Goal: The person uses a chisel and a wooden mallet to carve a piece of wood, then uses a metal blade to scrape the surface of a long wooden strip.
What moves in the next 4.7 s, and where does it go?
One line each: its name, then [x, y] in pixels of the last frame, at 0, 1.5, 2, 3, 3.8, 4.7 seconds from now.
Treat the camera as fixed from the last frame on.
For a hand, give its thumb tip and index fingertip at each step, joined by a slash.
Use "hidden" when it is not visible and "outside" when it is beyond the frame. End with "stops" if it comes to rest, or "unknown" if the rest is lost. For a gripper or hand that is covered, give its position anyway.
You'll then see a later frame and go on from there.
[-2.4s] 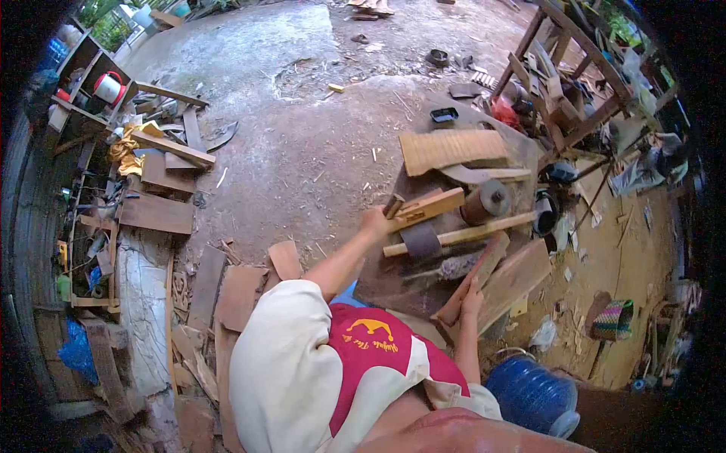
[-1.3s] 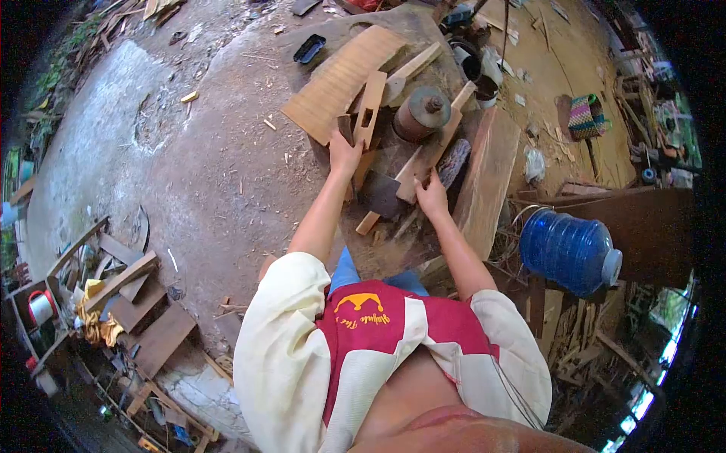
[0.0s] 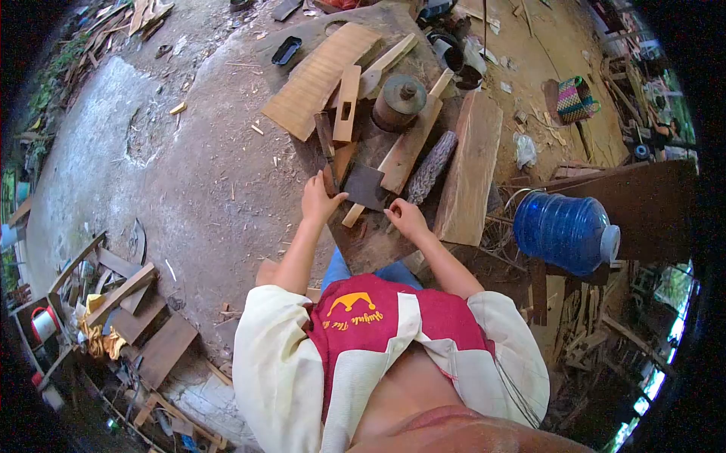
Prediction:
long pale wooden strip: [397, 149] [397, 149] [397, 149] [397, 149] [416, 136] [465, 203]
dark square metal scraper blade: [365, 186] [365, 186] [363, 187] [432, 189] [457, 185] [473, 217]
dark-handled knife-like chisel: [329, 151] [329, 151] [329, 151] [316, 154] [244, 152] [244, 152]
left hand: [345, 194]/[319, 171] [292, 121]/[295, 130] [306, 114]/[298, 117] [322, 153]/[316, 159] [382, 207]/[371, 200] [404, 251]/[399, 236]
right hand: [386, 212]/[394, 211] [391, 226]/[395, 216] [363, 192]/[366, 161] [438, 181]/[442, 178] [460, 182]/[460, 183] [453, 221]/[446, 206]

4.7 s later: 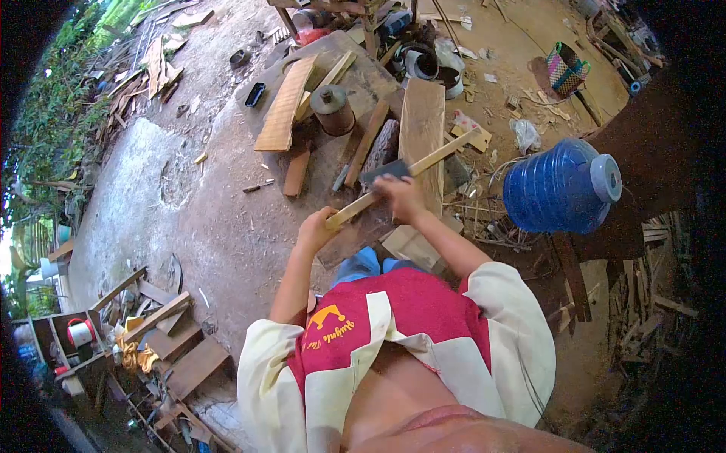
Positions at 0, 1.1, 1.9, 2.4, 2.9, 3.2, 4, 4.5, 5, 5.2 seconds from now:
long pale wooden strip: [406, 176] [386, 191] stops
dark square metal scraper blade: [385, 176] [436, 155] stops
dark-handled knife-like chisel: [258, 187] [258, 187] [258, 187] [258, 187] [258, 187] [256, 187] [212, 187] [185, 164] [228, 132] [237, 117]
left hand: [340, 226]/[335, 213] [273, 245]/[265, 236] [197, 239]/[196, 235] [199, 196]/[197, 195] [229, 194]/[227, 191] [235, 198]/[233, 195] [197, 197]/[198, 191] [183, 172]/[185, 169] [225, 147]/[227, 153] [238, 127]/[240, 132]
right hand: [391, 193]/[377, 180] [401, 157]/[414, 149] [194, 189]/[194, 173] [216, 184]/[216, 175] [246, 184]/[248, 179] [252, 187]/[252, 186] [211, 186]/[212, 187] [183, 166]/[183, 163] [241, 188]/[247, 183] [267, 204]/[274, 202]

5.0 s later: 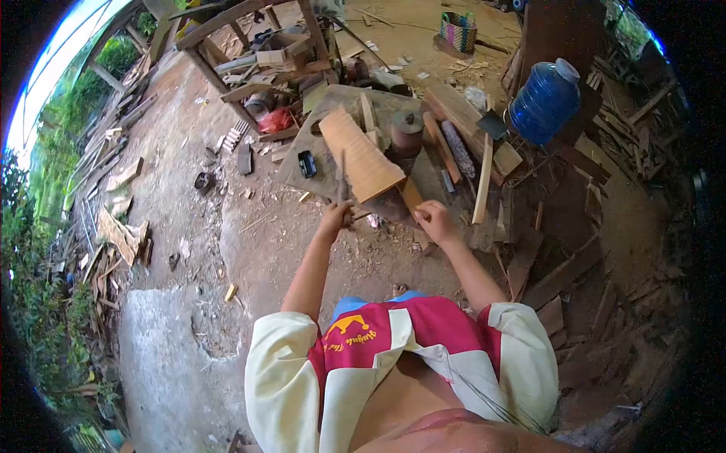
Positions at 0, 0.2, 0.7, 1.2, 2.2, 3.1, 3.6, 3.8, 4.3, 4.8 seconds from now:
long pale wooden strip: [485, 172] [485, 172] [485, 172] [485, 172] [487, 157] [482, 150] [492, 139] [490, 146] [493, 139] [498, 136]
dark square metal scraper blade: [492, 125] [492, 125] [492, 125] [492, 125] [492, 119] [509, 105] [488, 139] [487, 130] [492, 127] [495, 127]
dark-handled knife-like chisel: [343, 187] [330, 176] [326, 165] [329, 166] [315, 174] stops
left hand: [352, 201]/[353, 208] [342, 182]/[343, 189] [339, 168]/[329, 179] [349, 173]/[333, 178] [497, 188]/[485, 187] [486, 173]/[472, 170] [492, 160]/[482, 152] [494, 164]/[483, 161] [485, 149]/[480, 140] [489, 141]/[487, 135]
right hand: [416, 215]/[418, 208] [443, 216]/[446, 212] [467, 201]/[469, 201] [516, 201]/[516, 200] [489, 130]/[489, 121] [503, 114]/[497, 103] [497, 158]/[486, 152] [497, 150]/[487, 141] [496, 143]/[490, 137] [503, 146]/[494, 132]

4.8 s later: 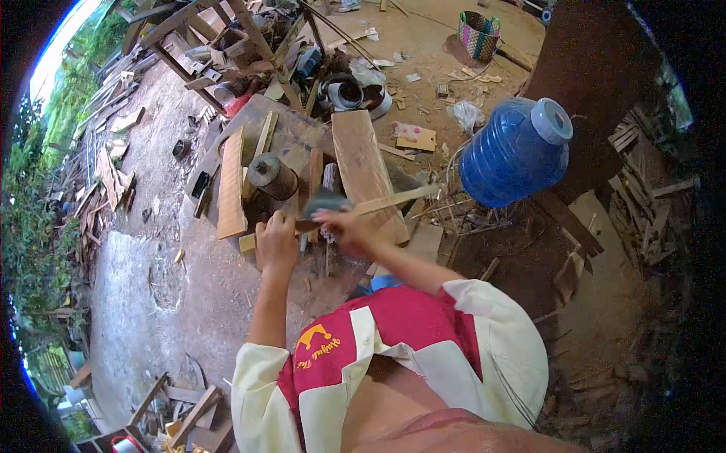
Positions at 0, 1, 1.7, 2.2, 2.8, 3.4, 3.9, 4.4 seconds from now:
long pale wooden strip: [340, 215] [329, 223] [279, 196] [261, 231] [238, 244] [239, 240] [238, 248] [243, 244]
dark square metal scraper blade: [326, 207] [344, 204] [304, 188] [279, 203] [293, 193] [301, 193] [361, 173] [359, 174]
left hand: [291, 233]/[290, 225] [275, 243]/[275, 239] [192, 251]/[163, 249] [160, 266]/[190, 258] [155, 298]/[180, 283] [154, 290]/[176, 280] [160, 301]/[182, 289] [159, 313]/[184, 283]
right hand: [334, 233]/[318, 216] [340, 227]/[333, 215] [303, 200]/[296, 188] [285, 224]/[275, 218] [294, 219]/[280, 208] [299, 205]/[290, 203] [357, 178]/[355, 176] [357, 181]/[351, 179]

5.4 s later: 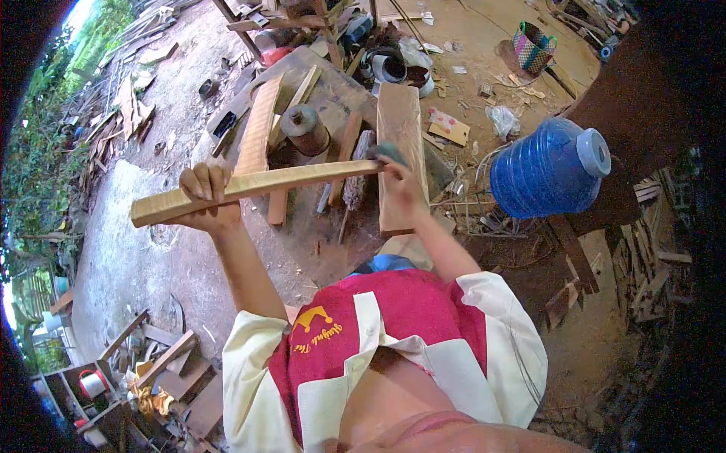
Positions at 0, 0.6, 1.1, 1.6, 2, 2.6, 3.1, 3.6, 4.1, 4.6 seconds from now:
long pale wooden strip: [272, 181] [275, 189] [284, 211] [298, 215] [291, 212] [282, 199] [275, 199] [248, 212] [241, 220] [240, 196]
dark square metal scraper blade: [388, 154] [409, 156] [399, 162] [369, 160] [348, 163] [343, 157] [338, 166] [381, 161] [346, 176] [345, 168]
left hand: [156, 216]/[199, 198] [173, 219]/[207, 211] [200, 228]/[230, 244] [206, 233]/[236, 246] [206, 225]/[236, 238] [194, 211]/[215, 227] [179, 214]/[207, 224] [168, 214]/[201, 219] [166, 211]/[201, 209] [157, 238]/[203, 197]
right hand: [385, 168]/[382, 160] [405, 162]/[402, 159] [396, 170]/[390, 167] [379, 172]/[372, 168] [367, 174]/[360, 171] [353, 179]/[345, 173] [353, 168]/[352, 164] [390, 159]/[391, 160] [349, 191]/[340, 174] [351, 183]/[346, 164]

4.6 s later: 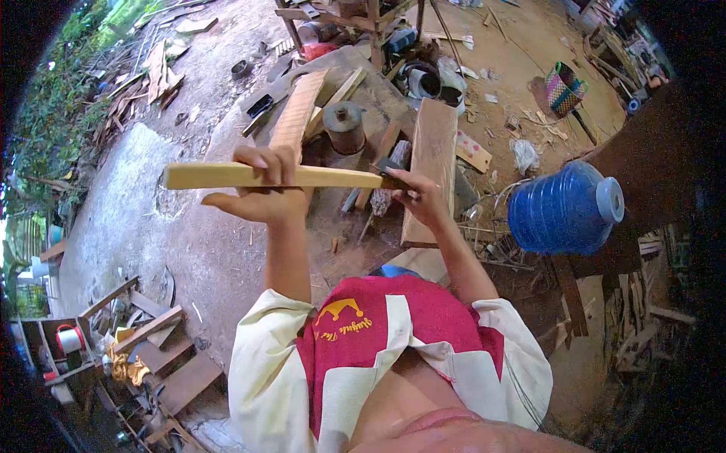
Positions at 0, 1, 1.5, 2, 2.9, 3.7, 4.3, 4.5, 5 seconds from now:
long pale wooden strip: [304, 176] [366, 158] [371, 157] [365, 160] [339, 173] [351, 190] [362, 197] [360, 198] [345, 173]
dark square metal scraper blade: [392, 172] [406, 145] [408, 142] [445, 156] [440, 167] [415, 166] [457, 178] stops
left hand: [197, 201]/[261, 168] [272, 177]/[306, 157] [282, 184]/[311, 162] [258, 198]/[306, 162] [229, 179]/[271, 172] [244, 230]/[281, 201] [252, 239]/[296, 216] [257, 237]/[297, 215] [248, 161]/[284, 161]
right hand: [395, 188]/[394, 169] [408, 177]/[403, 162] [414, 166]/[411, 153] [446, 158]/[445, 160] [438, 183]/[436, 174] [419, 181]/[416, 172] [457, 183]/[457, 185] stops

